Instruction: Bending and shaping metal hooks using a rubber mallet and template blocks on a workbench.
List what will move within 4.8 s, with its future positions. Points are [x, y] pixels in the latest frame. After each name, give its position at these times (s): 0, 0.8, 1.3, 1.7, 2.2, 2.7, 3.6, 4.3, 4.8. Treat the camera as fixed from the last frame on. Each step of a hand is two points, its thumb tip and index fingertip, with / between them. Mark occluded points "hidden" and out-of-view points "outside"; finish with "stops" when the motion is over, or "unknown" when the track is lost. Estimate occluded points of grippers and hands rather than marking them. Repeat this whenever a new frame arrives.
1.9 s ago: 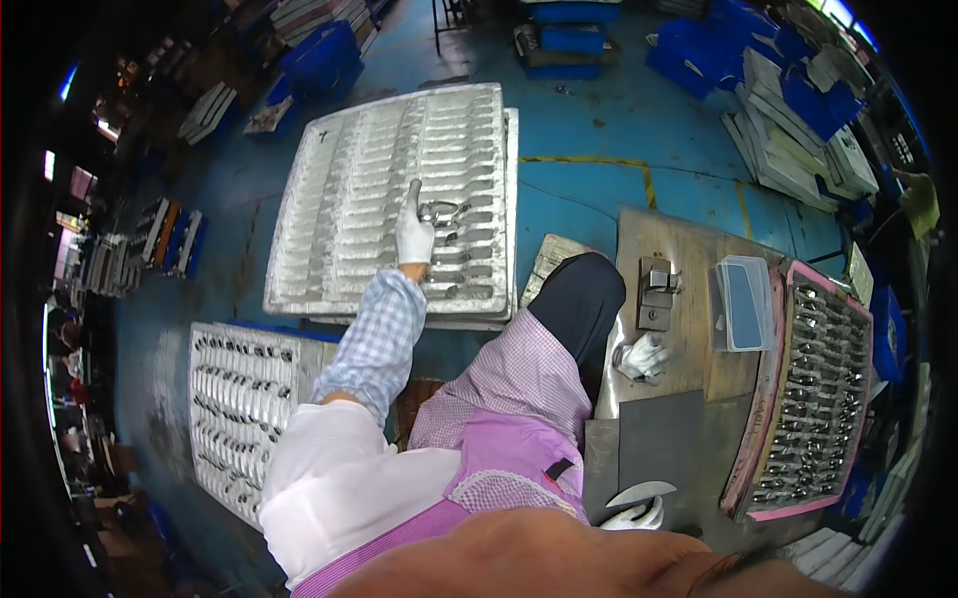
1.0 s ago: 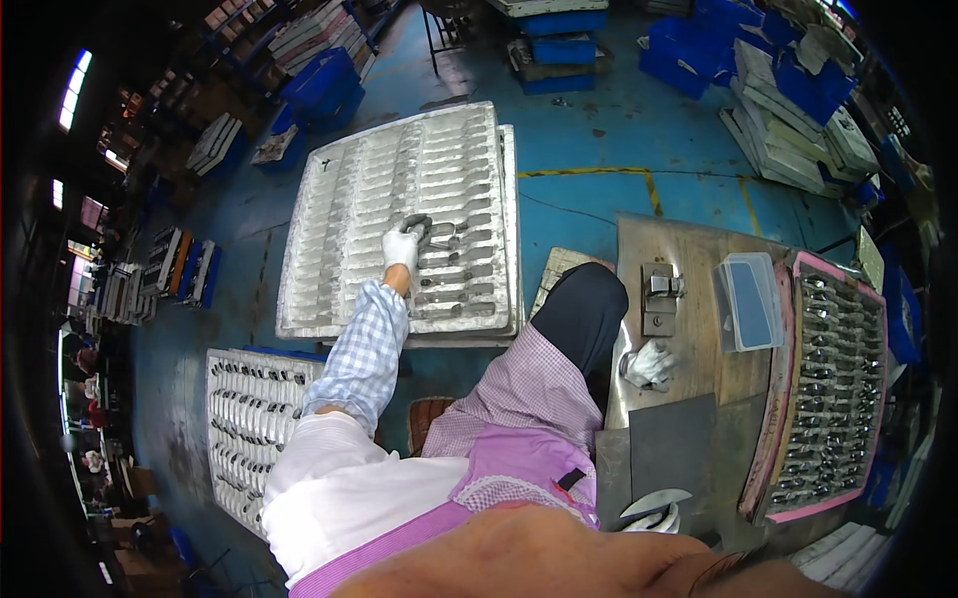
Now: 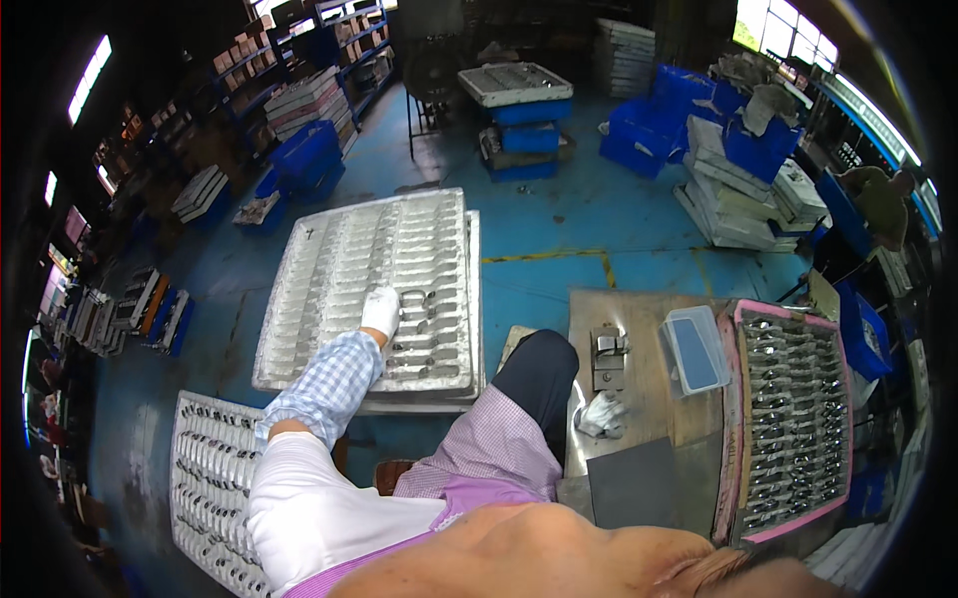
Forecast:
bunch of bent metal hooks: hidden hidden hidden hidden [773, 471] [764, 470] [771, 466] [780, 463] [790, 464]
bunch of bent metal hooks: hidden hidden hidden hidden [775, 508] [775, 508] [764, 495] [771, 482] [776, 483]
left hand: [389, 303]/[388, 301] [413, 281]/[403, 284] [399, 280]/[398, 272] [623, 366]/[637, 358] [758, 481]/[776, 469] [764, 480]/[772, 459] [770, 476]/[768, 460] [772, 471]/[770, 459] [799, 445]/[794, 429]
right hand: [635, 555]/[646, 548] [642, 557]/[655, 550] [631, 559]/[642, 552] [634, 562]/[647, 551] [622, 558]/[641, 549] [733, 537]/[755, 523] [763, 484]/[772, 489] [770, 477]/[768, 476] [776, 473]/[776, 474]

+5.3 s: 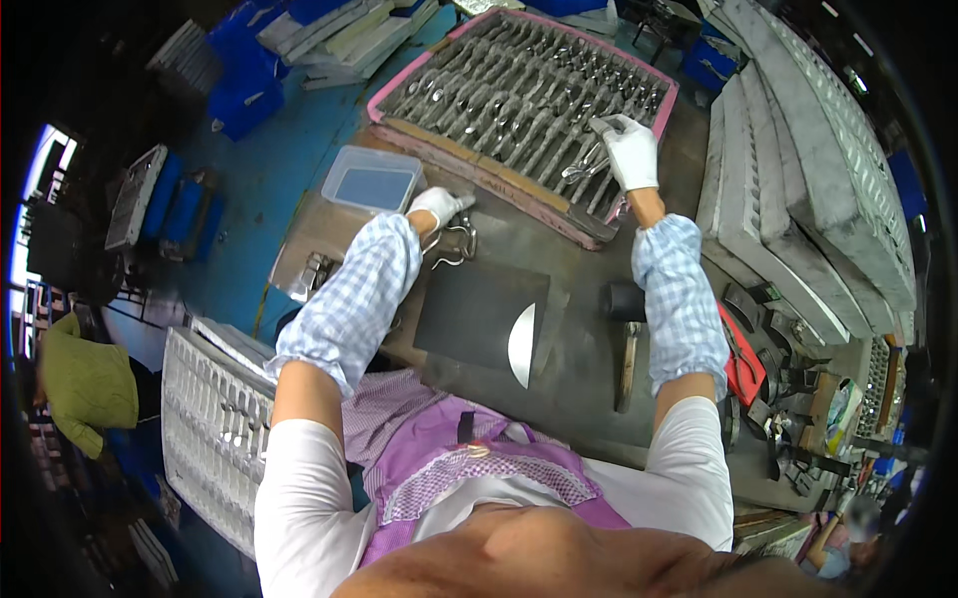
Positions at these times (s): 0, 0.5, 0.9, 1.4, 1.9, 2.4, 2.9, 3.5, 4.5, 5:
black rubber mallet: [626, 318] [626, 318] [626, 318] [640, 314] [664, 286] [638, 313] [643, 334] stops
curved metal template plate: [521, 344] [521, 344] [521, 344] [521, 344] [521, 344] [521, 344] [542, 338] [498, 345] [528, 341] [531, 343]
bent metal hook: hidden [440, 238] [516, 339] [454, 339] [474, 299] [473, 316] [492, 337] [481, 364] [496, 301] [490, 297]
bunch of bent metal hooks: [587, 161] [523, 250] [520, 241] stops
left hand: [471, 204]/[455, 210] [449, 240]/[444, 221] [522, 343]/[527, 326] [459, 346]/[465, 347] [474, 303]/[461, 303] [462, 314]/[471, 302] [490, 309]/[490, 323] [471, 329]/[481, 332] [498, 265]/[497, 277] [474, 253]/[500, 283]
right hand: [595, 124]/[598, 125] [510, 212]/[519, 202] [533, 295]/[521, 288] [623, 352]/[640, 344] [560, 345]/[566, 329] [617, 344]/[632, 323] [531, 347]/[554, 313] [485, 350]/[497, 309] [514, 350]/[542, 312] [517, 350]/[545, 316]

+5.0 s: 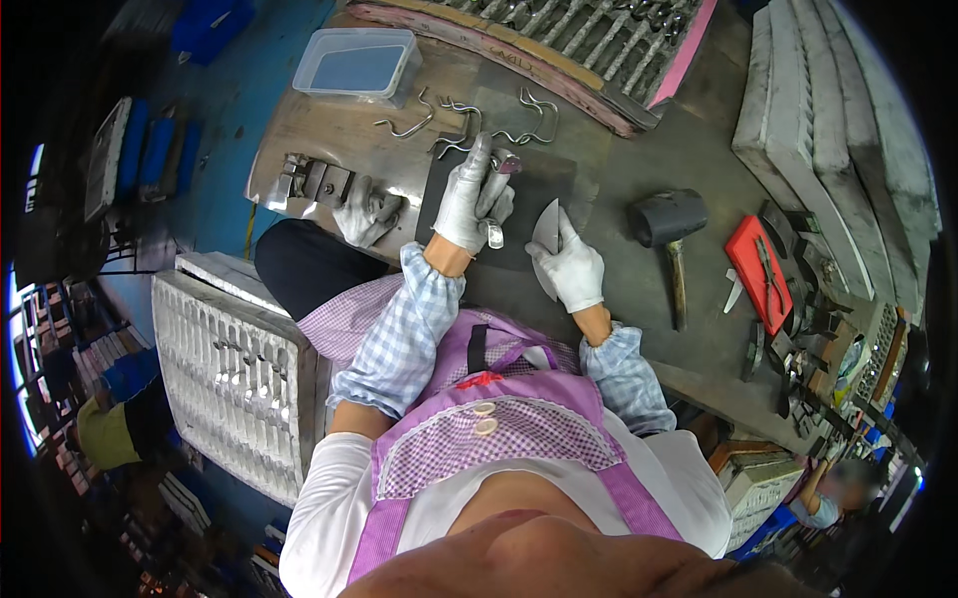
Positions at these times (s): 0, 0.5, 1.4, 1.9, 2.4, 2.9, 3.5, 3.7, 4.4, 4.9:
curved metal template plate: [545, 239] [545, 234] [548, 245] [548, 245] [545, 231] [526, 233] [512, 246] [506, 249] [535, 250] [548, 255]
bent metal hook: [497, 190] [544, 137] [556, 152] [514, 186] [502, 242] [504, 261] [490, 269] [488, 272] [500, 207] [525, 178]
left hand: [474, 135]/[509, 171] [568, 149]/[557, 126] [547, 163]/[540, 151] [504, 176]/[512, 179] [480, 207]/[509, 222] [486, 221]/[500, 223] [478, 229]/[485, 228] [470, 229]/[478, 229] [510, 209]/[501, 195] [512, 205]/[506, 192]
right hand: [529, 248]/[560, 208] [540, 251]/[564, 215] [844, 234]/[817, 224] [663, 267]/[681, 264] [536, 249]/[568, 200] [515, 240]/[537, 193] [497, 251]/[511, 195] [487, 259]/[496, 201] [514, 246]/[538, 205] [657, 229]/[640, 236]

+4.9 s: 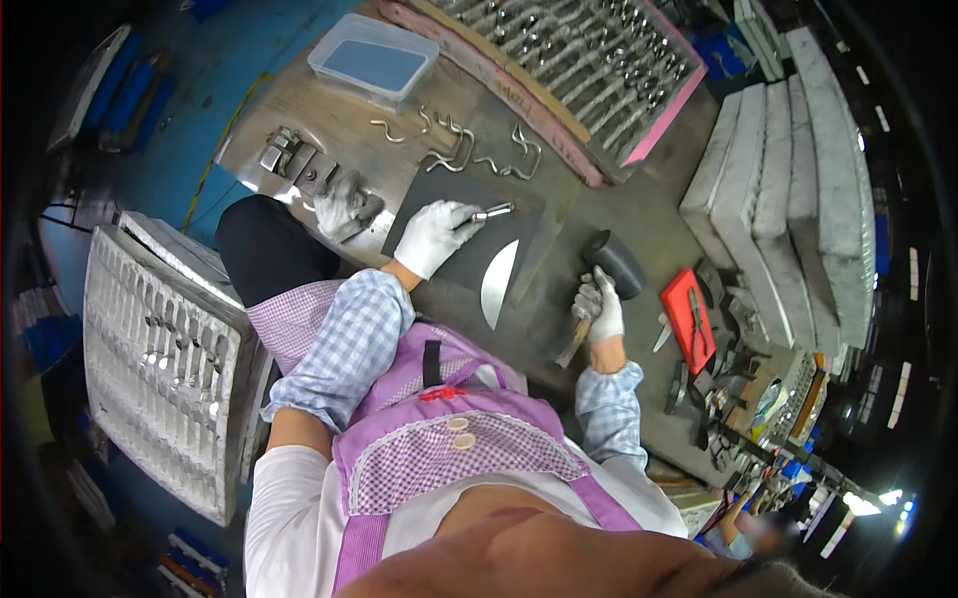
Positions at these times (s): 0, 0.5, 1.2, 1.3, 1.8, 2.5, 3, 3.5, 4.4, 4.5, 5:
black rubber mallet: [609, 272] [512, 225] [626, 278] stops
curved metal template plate: [497, 283] [497, 283] [508, 290] [501, 284] [493, 291] [477, 284] [490, 275] [493, 264] [468, 248] [466, 255] [462, 261]
bent metal hook: [491, 212] [471, 227] [468, 270] [469, 271] [472, 281] [460, 291] [457, 246] [442, 248] stops
bent metal hook: [458, 149] [458, 149] [458, 149] [458, 149] [458, 149] [458, 149] [458, 149] [459, 162] [442, 269] stops
left hand: [479, 235]/[475, 222] [476, 235]/[470, 225] [465, 231]/[466, 266] [456, 231]/[459, 262] [462, 245]/[474, 258] [453, 250]/[459, 263] [460, 223]/[454, 227] [458, 158]/[456, 155] [429, 232]/[441, 242] stops
right hand: [601, 273]/[584, 279] [524, 266]/[535, 261] [499, 290]/[539, 262] [485, 287]/[523, 253] [499, 273]/[522, 235] [468, 280]/[488, 227] [481, 266]/[503, 232] [484, 274]/[508, 235] [454, 255]/[479, 206] [452, 258]/[476, 209] [439, 265]/[460, 215]

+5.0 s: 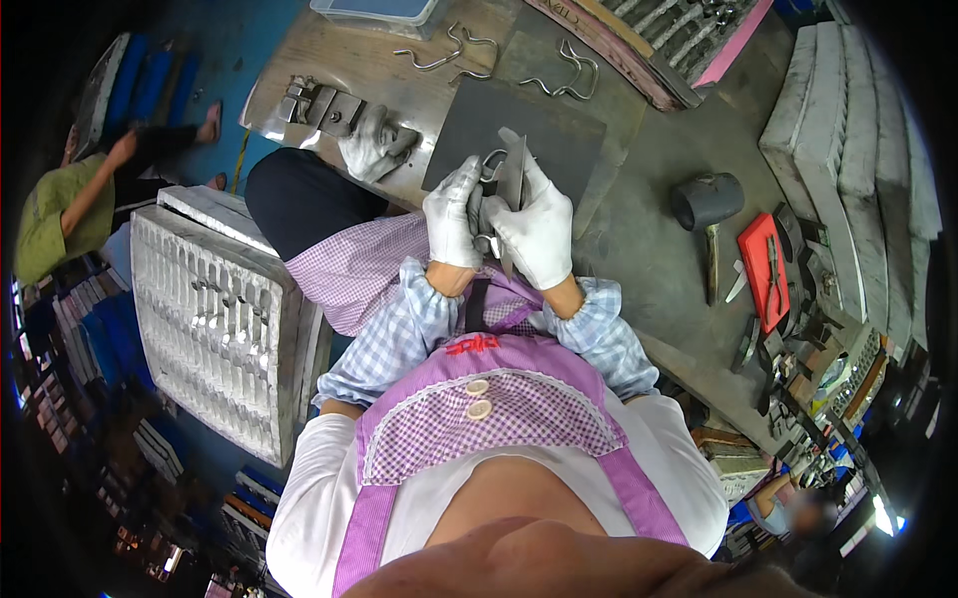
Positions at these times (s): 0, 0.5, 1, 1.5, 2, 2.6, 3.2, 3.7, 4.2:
black rubber mallet: [708, 212] [705, 203] [633, 130] hidden hidden [667, 160] stops
curved metal template plate: [510, 191] [580, 191] [580, 191] hidden hidden [544, 203] [505, 191] [577, 215] hidden
bent metal hook: [488, 200] [459, 164] [481, 127] [454, 130] [484, 126] [481, 186] [486, 208] [485, 193] [485, 193]
left hand: [469, 166]/[481, 166] [461, 143]/[464, 144] [475, 123]/[462, 137] [484, 128]/[476, 156] [483, 150]/[502, 133] [464, 147]/[481, 175] [473, 173]/[480, 172] [509, 108]/[488, 115] [488, 81]/[483, 67]
right hand: [484, 196]/[507, 138] [686, 217]/[710, 200] [620, 165]/[619, 175] [688, 220]/[703, 209] [589, 178]/[609, 155] [534, 188]/[556, 153] [482, 206]/[505, 146] [575, 191]/[588, 168] unknown

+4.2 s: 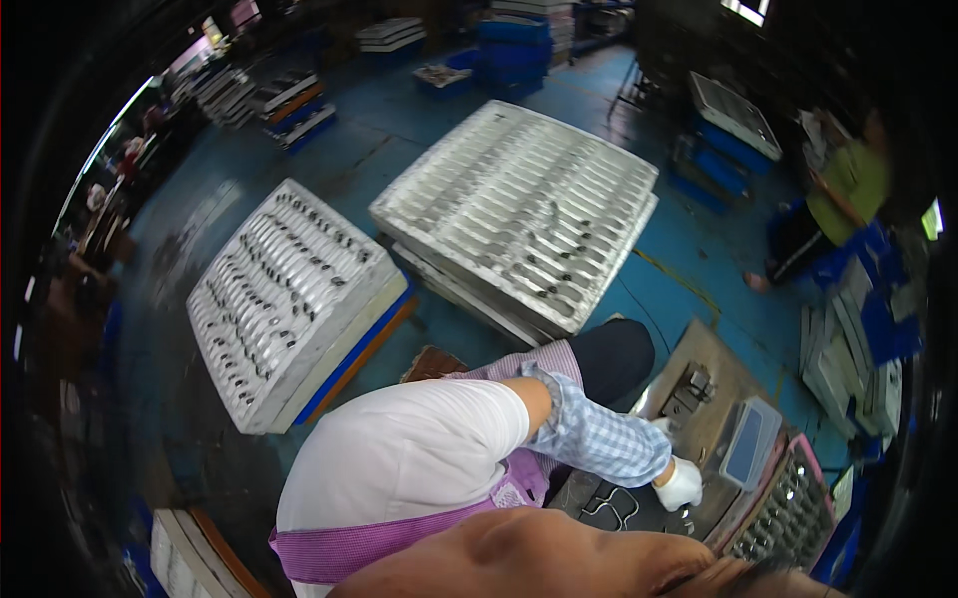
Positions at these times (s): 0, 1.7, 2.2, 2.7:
left hand: [671, 508]/[680, 504] [636, 465]/[634, 461] [655, 491]/[655, 481] [684, 514]/[686, 503]

